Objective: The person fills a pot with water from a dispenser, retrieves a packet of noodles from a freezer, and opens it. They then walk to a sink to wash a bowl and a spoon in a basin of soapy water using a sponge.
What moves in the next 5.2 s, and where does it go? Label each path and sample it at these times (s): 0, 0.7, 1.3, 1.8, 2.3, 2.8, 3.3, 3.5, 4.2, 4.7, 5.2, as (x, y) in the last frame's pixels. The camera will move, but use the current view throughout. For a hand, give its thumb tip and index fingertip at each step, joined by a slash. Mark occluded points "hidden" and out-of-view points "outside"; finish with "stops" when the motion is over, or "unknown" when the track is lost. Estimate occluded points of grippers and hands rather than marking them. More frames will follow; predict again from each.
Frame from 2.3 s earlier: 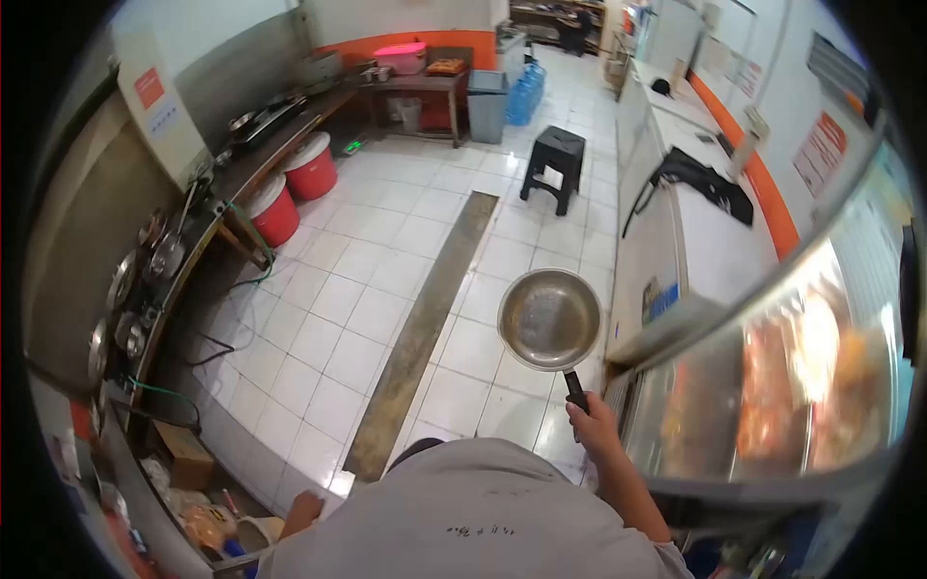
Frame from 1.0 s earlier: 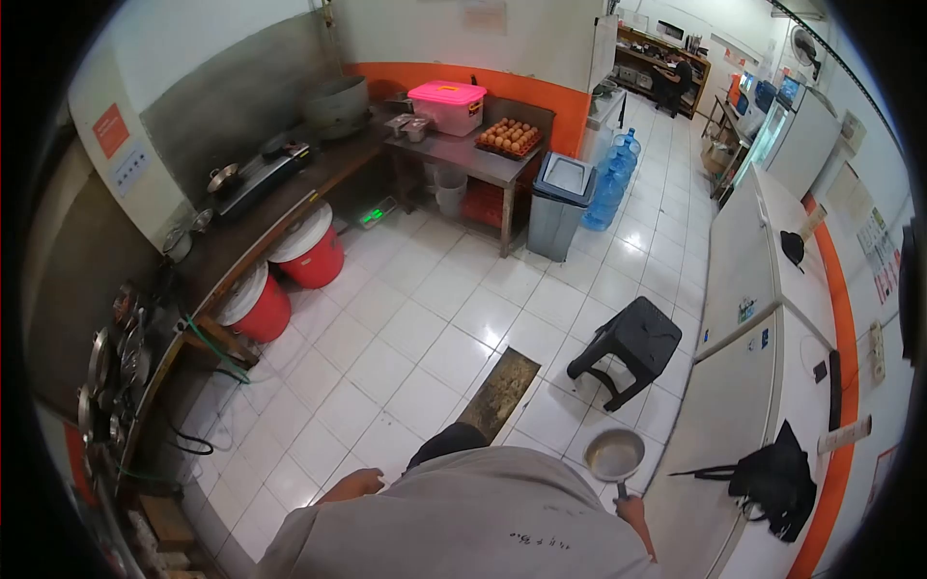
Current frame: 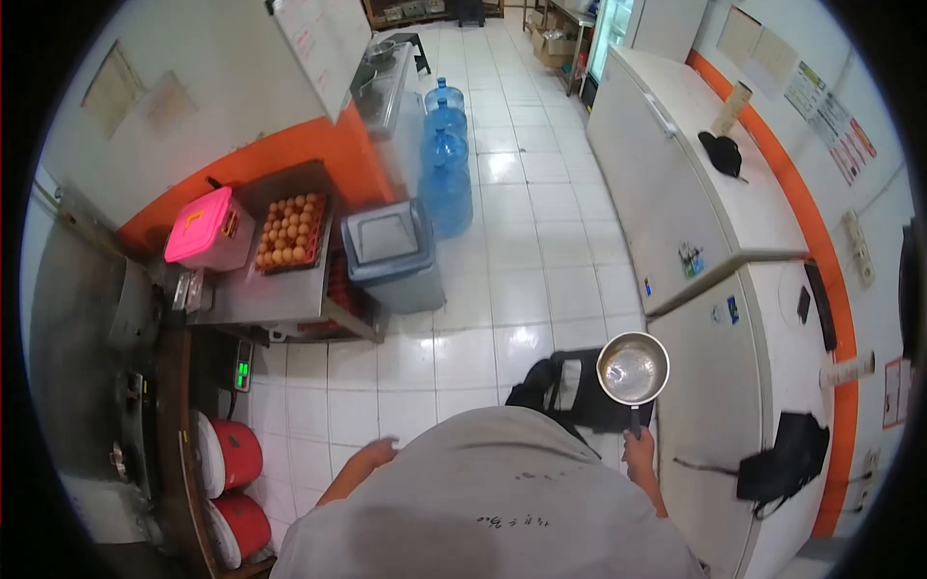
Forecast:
metal saucepan with black handle: (633, 369) (612, 175) (622, 143) (578, 61) (557, 29) outside outside outside outside outside outside
left hand: (400, 450)/(394, 439) (455, 271)/(446, 272) (509, 72)/(507, 73) (491, 85)/(488, 91) (490, 32)/(489, 34) outside/(523, 0) outside outside outside outside outside
right hand: (625, 433)/(629, 430) (634, 215)/(634, 211) (620, 147)/(627, 157) (592, 69)/(596, 73) (568, 33)/(572, 37) outside outside outside outside stops

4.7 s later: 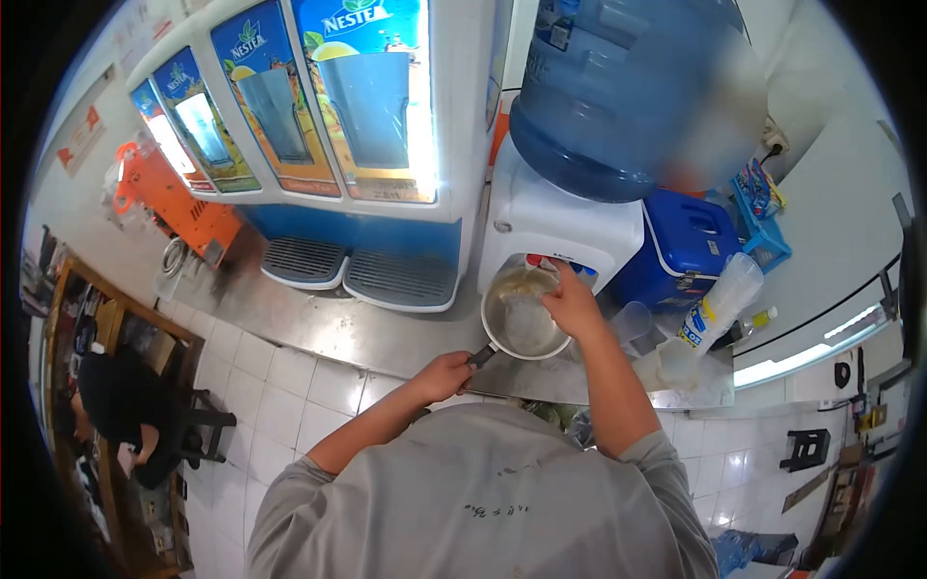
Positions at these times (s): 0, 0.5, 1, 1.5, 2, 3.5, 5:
left hand: (474, 366)/(475, 374) (465, 353)/(471, 356) (464, 355)/(470, 340) (462, 346)/(464, 350) stops
right hand: (547, 299)/(554, 259) (535, 287)/(542, 261) (538, 294)/(541, 266) (538, 297)/(539, 270) (533, 299)/(537, 280) (535, 298)/(535, 275) (534, 298)/(537, 262)

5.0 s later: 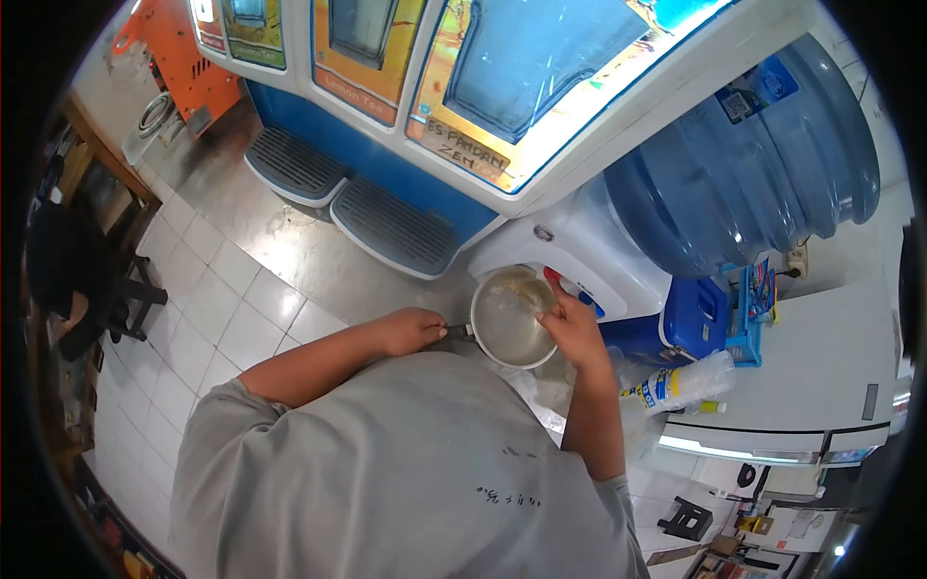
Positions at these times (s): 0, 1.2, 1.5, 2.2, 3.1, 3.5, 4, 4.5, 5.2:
metal saucepan with black handle: (514, 317) (510, 319) (506, 322) (508, 317) (511, 316) (528, 298) stops
left hand: (444, 332)/(443, 335) (432, 333)/(430, 335) (424, 335)/(423, 340) (427, 326)/(423, 332) (423, 318)/(423, 308) (623, 377)/(645, 362) (831, 496)/(807, 515) (831, 486)/(806, 508) (837, 488)/(815, 520)
right hand: (539, 318)/(554, 279) (540, 319)/(554, 280) (541, 319)/(555, 278) (550, 320)/(555, 280) (555, 321)/(559, 274) (551, 324)/(554, 283) (554, 326)/(556, 305) (549, 325)/(554, 322) (546, 326)/(554, 323)

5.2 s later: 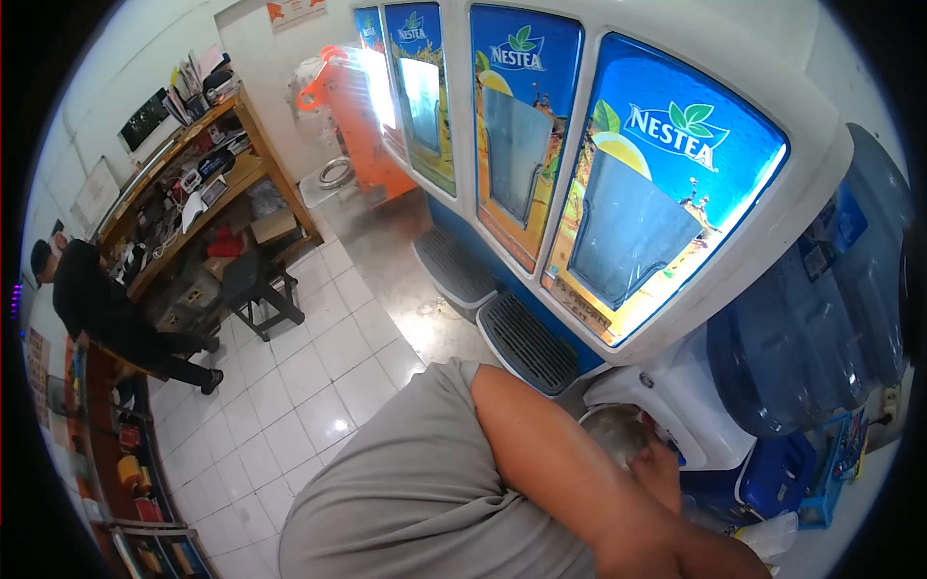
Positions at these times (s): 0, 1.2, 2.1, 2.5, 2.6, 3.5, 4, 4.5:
right hand: (627, 462)/(637, 461) (635, 457)/(650, 421) stops

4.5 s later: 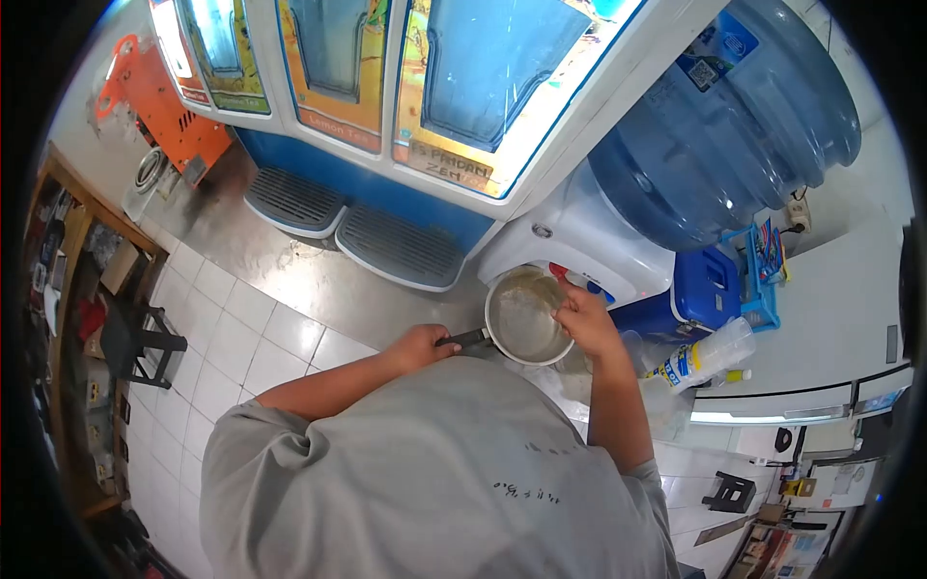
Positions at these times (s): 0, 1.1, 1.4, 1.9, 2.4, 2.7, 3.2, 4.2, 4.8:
metal saucepan with black handle: (529, 316) (529, 315) (529, 314) (529, 316) (530, 315) (529, 315) (530, 316) (544, 442) (659, 517)
left hand: (458, 348)/(446, 349) (458, 349)/(445, 349) (457, 348)/(445, 349) (457, 348)/(444, 349) (457, 348)/(445, 348) (457, 349)/(445, 349) (457, 348)/(444, 348) (469, 479)/(457, 475) (637, 552)/(630, 534)
right hand: (552, 314)/(557, 277) (554, 315)/(557, 277) (554, 314)/(557, 276) (554, 314)/(557, 278) (553, 314)/(557, 277) (553, 313)/(557, 277) (548, 320)/(566, 277) (477, 573)/(490, 572) outside

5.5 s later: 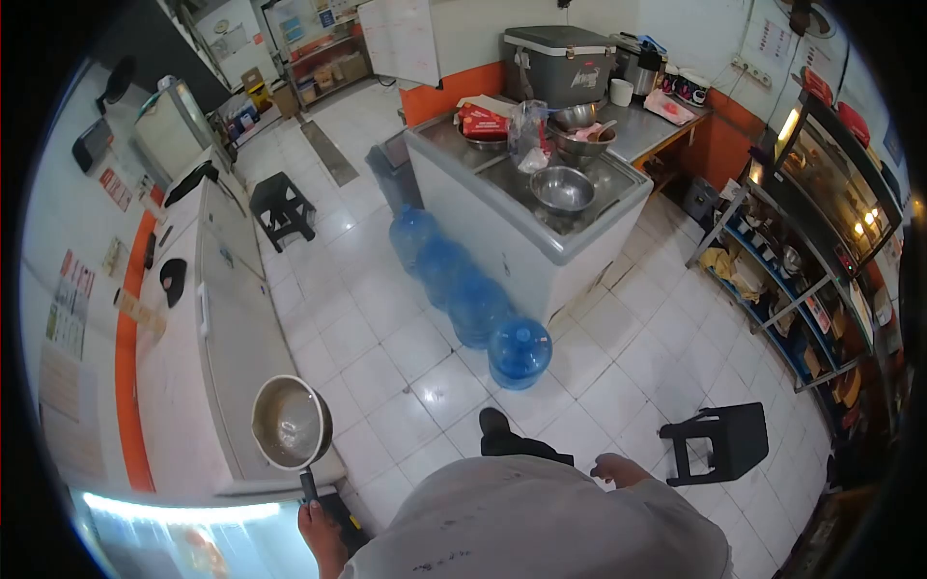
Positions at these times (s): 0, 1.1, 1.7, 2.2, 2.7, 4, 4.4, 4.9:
metal saucepan with black handle: (291, 421) (289, 185) (313, 154) (331, 137) (343, 131) (351, 127) (354, 130) (359, 122)
metal bowl with red cardboard box: (485, 124) (485, 124) (481, 114) (476, 92) stops
clear plastic bag with white contents: (529, 140) (529, 140) (529, 140) (527, 132) (510, 104) (519, 80) stops
stacked metal bowls with blue and pink scoops: (581, 130) (581, 130) (581, 130) (581, 130) (581, 130) (559, 115) (500, 128) (505, 138)
left hand: (314, 502)/(321, 512) (272, 224)/(270, 228) (294, 180)/(292, 191) (308, 160)/(305, 169) (318, 153)/(315, 161) (327, 148)/(324, 155) (328, 151)/(325, 159) (334, 141)/(330, 147)
right hand: (590, 470)/(599, 465) (474, 159)/(485, 158) (472, 128)/(482, 129) (507, 109)/(522, 97) (509, 76)/(516, 73) (546, 120)/(549, 123) (497, 132)/(498, 135) (510, 142)/(515, 150)

